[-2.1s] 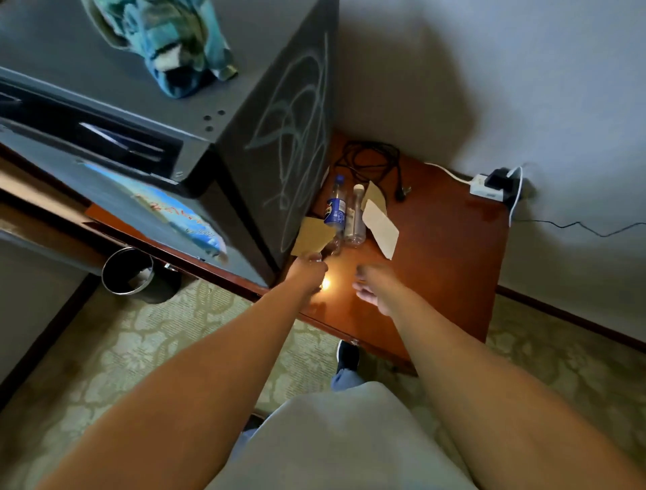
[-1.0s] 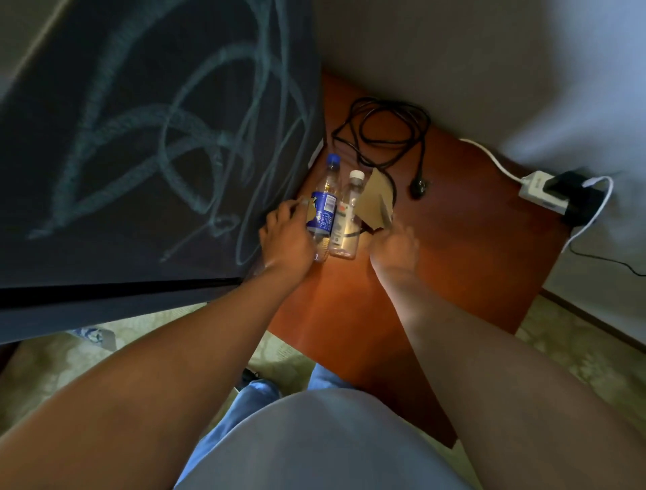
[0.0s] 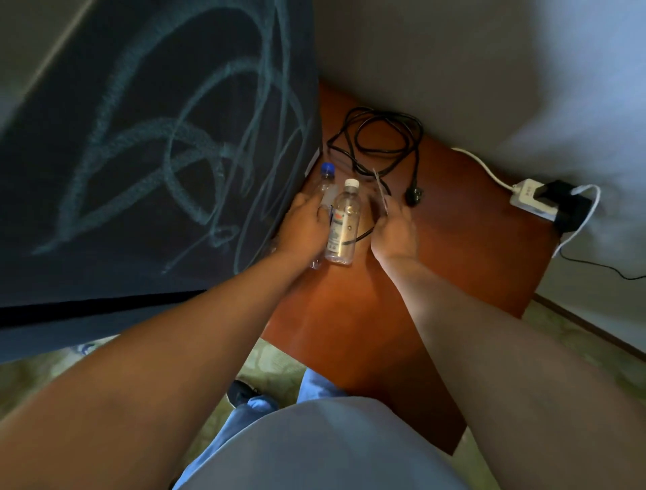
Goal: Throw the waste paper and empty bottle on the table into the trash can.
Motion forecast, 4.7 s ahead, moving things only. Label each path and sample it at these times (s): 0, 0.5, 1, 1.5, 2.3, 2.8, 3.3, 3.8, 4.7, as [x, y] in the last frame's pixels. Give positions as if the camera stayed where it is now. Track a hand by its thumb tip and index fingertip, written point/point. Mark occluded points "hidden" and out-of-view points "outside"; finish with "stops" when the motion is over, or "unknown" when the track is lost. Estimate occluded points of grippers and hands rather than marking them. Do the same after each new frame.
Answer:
brown cardboard scrap: [279, 265] [269, 292] [87, 398] outside outside outside [34, 232] [33, 228] hidden
white and brown paper scraps: [381, 193] [336, 271] [184, 355] [4, 337] outside [19, 228] [98, 222] [114, 236] [114, 236]
left hand: [321, 204]/[325, 198] [260, 287]/[265, 272] [66, 403]/[83, 362] outside outside outside [31, 234]/[43, 228] [39, 240]/[49, 236] outside
right hand: [389, 214]/[384, 193] [336, 297]/[345, 279] [159, 401]/[165, 369] outside outside outside [37, 231]/[46, 229] [55, 236]/[57, 236] outside

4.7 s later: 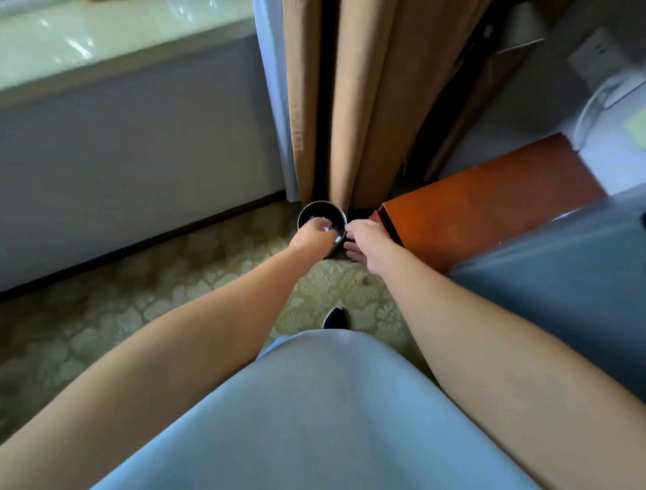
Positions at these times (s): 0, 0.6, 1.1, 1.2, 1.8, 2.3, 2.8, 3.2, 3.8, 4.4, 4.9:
clear bottle with white cap: [571, 420] [571, 420] [571, 420] [571, 420] [571, 420] [553, 408] [544, 413] [505, 438] [410, 379] [326, 304] [320, 265]
left hand: [336, 232]/[332, 221] [374, 364]/[380, 349] outside outside outside outside/[576, 443] outside/[562, 463] outside/[532, 484] [426, 482]/[406, 436] [297, 377]/[302, 365] [305, 273]/[307, 269]
right hand: [347, 227]/[344, 226] [384, 357]/[378, 351] outside/[492, 472] outside outside outside outside/[568, 478] outside [419, 463]/[411, 475] [312, 368]/[315, 370] [314, 269]/[316, 280]

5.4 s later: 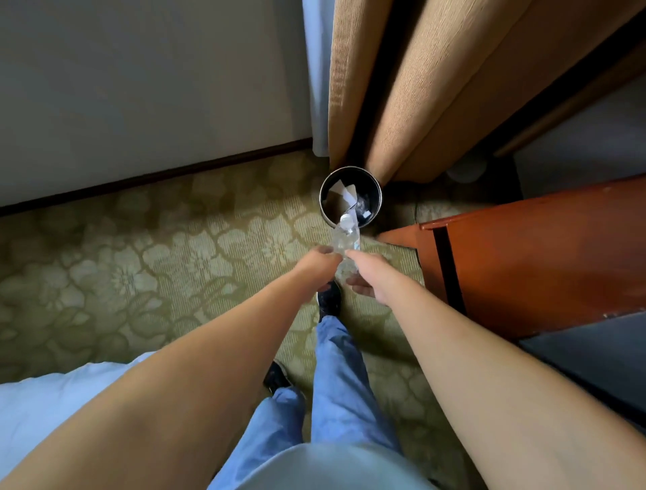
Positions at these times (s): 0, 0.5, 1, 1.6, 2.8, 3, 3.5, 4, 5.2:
clear bottle with white cap: [346, 240] [343, 208] [343, 208] hidden hidden hidden hidden hidden hidden
left hand: [339, 254]/[334, 248] [329, 229]/[324, 222] [313, 279]/[310, 263] outside outside outside outside outside outside
right hand: [347, 250]/[347, 262] [352, 230]/[358, 233] [331, 276]/[332, 273] outside outside outside outside outside outside

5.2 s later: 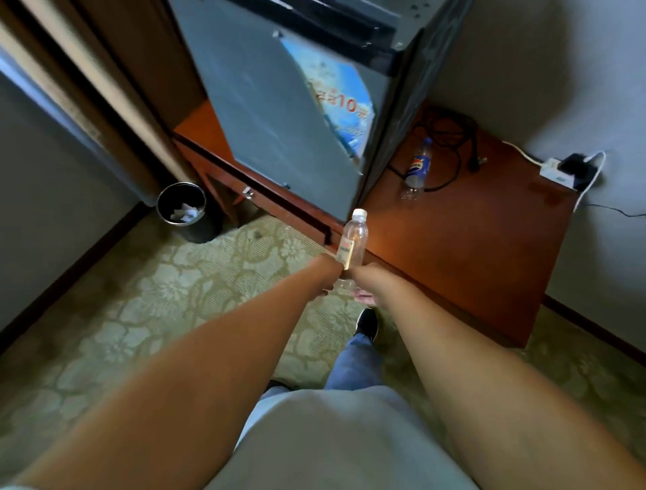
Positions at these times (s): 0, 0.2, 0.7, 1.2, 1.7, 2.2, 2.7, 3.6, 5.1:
clear labelled bottle with white cap: [351, 248] [311, 250] [216, 247] [179, 243] [189, 227] [189, 212] stops
left hand: [337, 273]/[340, 271] [291, 285]/[294, 285] [169, 294]/[178, 289] [114, 258]/[121, 250] [116, 190]/[122, 193] [118, 169]/[120, 171] [113, 177]/[117, 181] [141, 233]/[146, 232] [422, 193]/[417, 196]
right hand: [343, 278]/[348, 276] [291, 291]/[304, 282] [179, 298]/[191, 291] [122, 248]/[135, 246] [123, 185]/[137, 192] [126, 164]/[137, 168] [122, 174]/[132, 179] [153, 228]/[162, 229] [431, 188]/[428, 196]

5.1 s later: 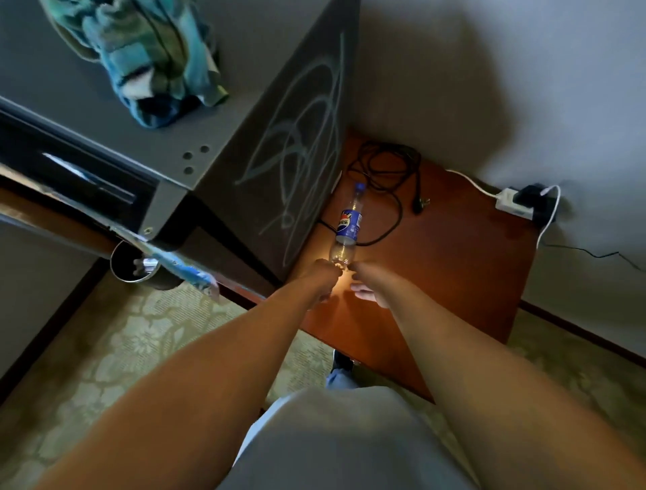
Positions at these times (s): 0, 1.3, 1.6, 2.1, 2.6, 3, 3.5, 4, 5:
Pepsi bottle with blue label: [348, 225] [346, 248] [318, 295] [193, 372] [55, 383] [13, 336] [2, 277] [27, 262] [11, 245]
left hand: [339, 272]/[339, 271] [342, 278]/[331, 275] [310, 315]/[305, 315] [184, 387]/[186, 388] [63, 403]/[75, 402] [28, 355]/[40, 355] [16, 295]/[29, 293] [40, 275]/[51, 278] [15, 270]/[27, 273]
right hand: [348, 267]/[351, 269] [334, 273]/[343, 280] [304, 321]/[316, 325] [178, 398]/[201, 398] [54, 414]/[90, 404] [14, 352]/[50, 352] [9, 290]/[40, 292] [48, 271]/[61, 276] [31, 267]/[44, 269]

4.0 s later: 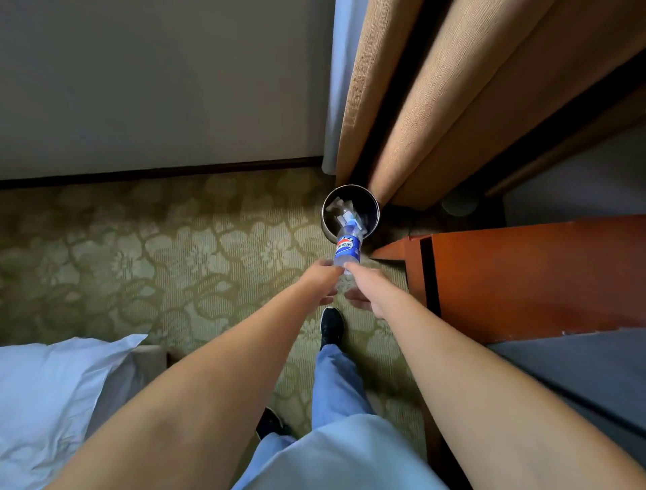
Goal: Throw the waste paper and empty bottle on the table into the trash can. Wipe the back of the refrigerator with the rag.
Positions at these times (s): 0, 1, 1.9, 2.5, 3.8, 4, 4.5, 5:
Pepsi bottle with blue label: [347, 248] [346, 199] hidden hidden hidden hidden hidden hidden
left hand: [341, 267]/[337, 263] [328, 235]/[325, 232] [376, 438]/[391, 423] unknown
right hand: [346, 264]/[348, 276] [337, 239]/[338, 242] [408, 459]/[397, 440] unknown

